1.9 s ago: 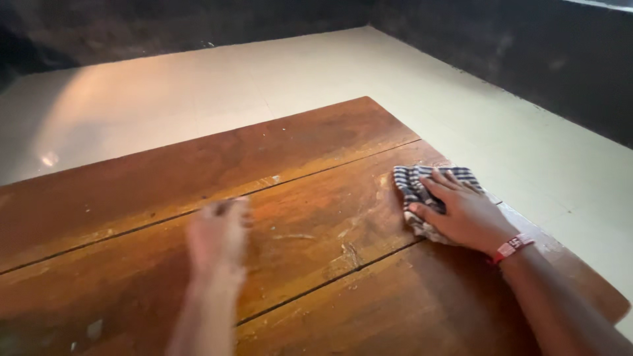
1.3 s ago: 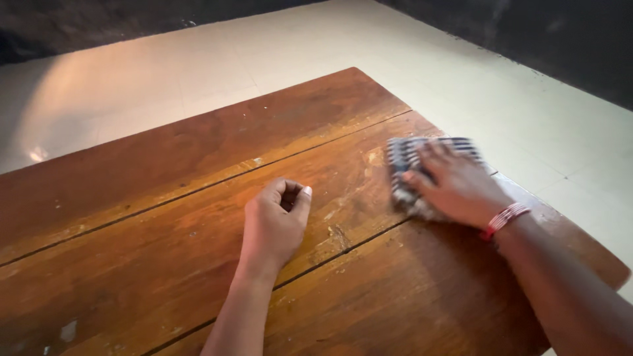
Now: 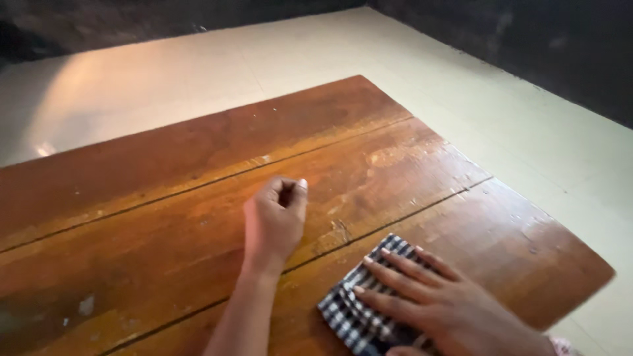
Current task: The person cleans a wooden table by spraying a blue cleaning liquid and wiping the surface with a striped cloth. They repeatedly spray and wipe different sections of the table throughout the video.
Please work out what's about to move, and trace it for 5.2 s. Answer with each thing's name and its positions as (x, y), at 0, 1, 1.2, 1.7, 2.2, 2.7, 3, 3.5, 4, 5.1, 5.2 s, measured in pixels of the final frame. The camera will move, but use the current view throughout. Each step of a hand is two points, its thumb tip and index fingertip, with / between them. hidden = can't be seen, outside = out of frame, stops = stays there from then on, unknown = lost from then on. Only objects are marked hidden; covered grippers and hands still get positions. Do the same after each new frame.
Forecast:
black and white striped cloth: (381, 297) (285, 242) (259, 208) (264, 248) (223, 241) (185, 242) (221, 235) (232, 243) (228, 245) (168, 245) (214, 243)
left hand: (304, 181)/(302, 190) (331, 217)/(296, 188) (298, 188)/(269, 159) (310, 239)/(288, 200) (272, 222)/(249, 188) (230, 214)/(205, 189) (268, 212)/(250, 184) (275, 223)/(254, 195) (275, 231)/(246, 190) (210, 213)/(181, 191) (253, 221)/(233, 193)
right hand: (391, 342)/(365, 281) (340, 154)/(345, 145) (339, 157)/(342, 150) (335, 164)/(339, 157) (335, 161)/(339, 155) (335, 165)/(339, 159) stops

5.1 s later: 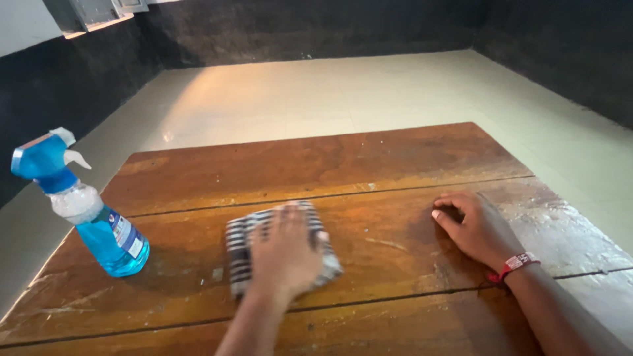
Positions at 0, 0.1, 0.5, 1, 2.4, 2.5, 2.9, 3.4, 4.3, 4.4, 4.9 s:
black and white striped cloth: (280, 249) (317, 258) (257, 248) (262, 245) (354, 245) (372, 252) (273, 203) (256, 208) (300, 163) (285, 161) (319, 158)
left hand: (319, 231)/(297, 205) (357, 248)/(339, 217) (296, 222)/(271, 201) (305, 222)/(279, 198) (397, 245)/(382, 206) (415, 258)/(409, 219) (308, 187)/(290, 165) (291, 195)/(268, 177) (330, 155)/(316, 139) (312, 151)/(294, 138) (349, 153)/(338, 138)
right hand: (437, 214)/(440, 207) (435, 214)/(439, 207) (437, 216)/(440, 208) (436, 217)/(438, 207) (445, 211)/(438, 206) (441, 210)/(436, 202) (434, 213)/(432, 204) (374, 204)/(374, 191) (380, 210)/(370, 186) (381, 208)/(371, 185) (385, 206)/(370, 187)

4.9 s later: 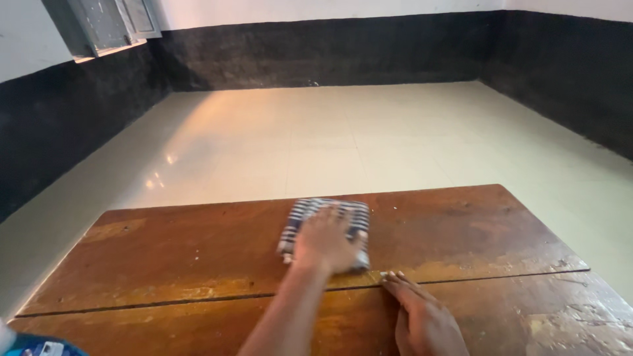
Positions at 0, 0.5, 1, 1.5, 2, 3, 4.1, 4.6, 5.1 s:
black and white striped cloth: (325, 234) (145, 253) (364, 239) (241, 327) (202, 333) outside outside outside outside
blue spray bottle: (30, 347) (30, 347) (30, 347) (30, 347) (30, 347) (354, 314) outside outside (495, 308)
left hand: (364, 233)/(349, 208) (183, 228)/(154, 216) (398, 243)/(390, 217) (283, 320)/(266, 277) (241, 321)/(215, 282) (184, 337)/(163, 300) outside outside outside
right hand: (409, 304)/(389, 274) (401, 306)/(383, 280) (402, 299)/(386, 287) (419, 288)/(408, 282) (224, 336)/(265, 260) (254, 273)/(273, 278) outside (386, 336)/(402, 322) (466, 259)/(469, 260)

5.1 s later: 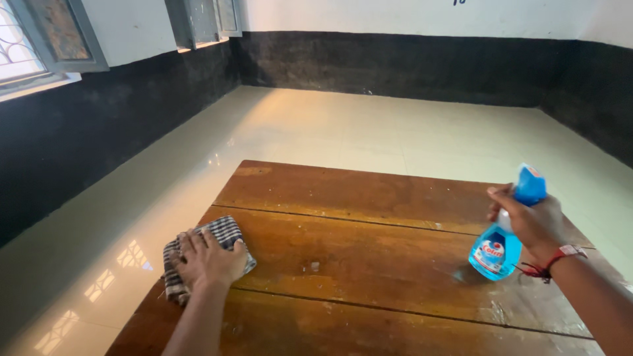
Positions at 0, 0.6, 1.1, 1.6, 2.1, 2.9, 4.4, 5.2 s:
black and white striped cloth: (206, 258) (358, 266) (337, 239) (375, 226) (301, 186) (339, 187) (208, 228) (356, 293)
left hand: (234, 242)/(201, 228) (393, 265)/(378, 235) (363, 235)/(336, 210) (398, 233)/(398, 205) (325, 180)/(313, 166) (363, 184)/(357, 171) (232, 219)/(214, 203) (343, 281)/(345, 250)
right hand: (492, 194)/(493, 197) (488, 206)/(509, 199) (431, 226)/(431, 224) (424, 214)/(424, 214) (412, 221)/(415, 211) (406, 226)/(406, 218) (404, 217)/(401, 217) (364, 300)/(359, 269)

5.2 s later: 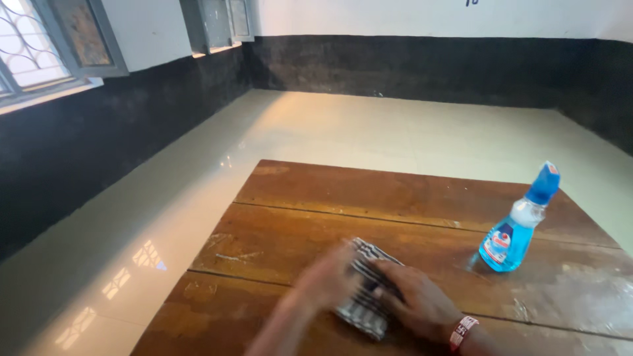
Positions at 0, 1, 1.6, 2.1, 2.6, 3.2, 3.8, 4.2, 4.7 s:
black and white striped cloth: (371, 287) (403, 256) (349, 273) (298, 259) (312, 225) (250, 297) (270, 327) (359, 306) (400, 318)
left hand: (358, 274)/(359, 243) (230, 237)/(215, 230) (212, 240)/(207, 236) (205, 234)/(200, 254) (202, 231)/(199, 250) (193, 224)/(197, 241) (190, 235)/(195, 233) (204, 249)/(201, 248) (231, 260)/(216, 241)
right hand: (380, 293)/(374, 263) (355, 241)/(374, 222) (320, 270)/(312, 242) (263, 261)/(266, 236) (279, 219)/(286, 198) (217, 307)/(214, 270) (233, 339)/(233, 317) (324, 299)/(323, 276) (365, 311)/(366, 273)

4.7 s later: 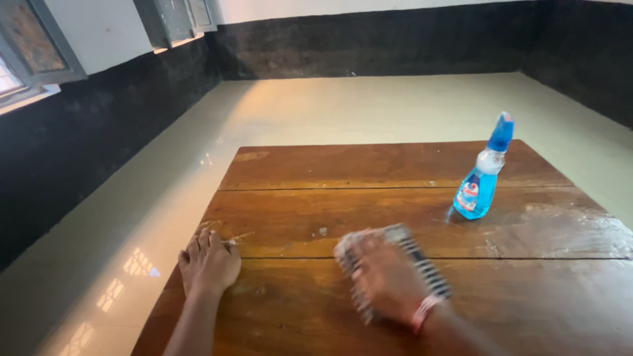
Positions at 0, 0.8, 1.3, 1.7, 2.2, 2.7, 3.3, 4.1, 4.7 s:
black and white striped cloth: (392, 273) (388, 300) (433, 260) (455, 281) (435, 303) (545, 292) (603, 294) (550, 298) (510, 301)
left hand: (229, 244)/(211, 228) (231, 242)/(209, 234) (237, 243)/(211, 236) (238, 239)/(217, 240) (335, 237)/(329, 244) (388, 230)/(379, 246) (389, 234)/(382, 243) (389, 234)/(380, 248) (389, 230)/(380, 254)
right hand: (360, 271)/(357, 239) (361, 316)/(354, 275) (394, 257)/(401, 224) (421, 281)/(414, 245) (401, 300)/(403, 271) (507, 266)/(518, 256) (578, 260)/(590, 262) (519, 281)/(533, 296) (467, 290)/(479, 298)

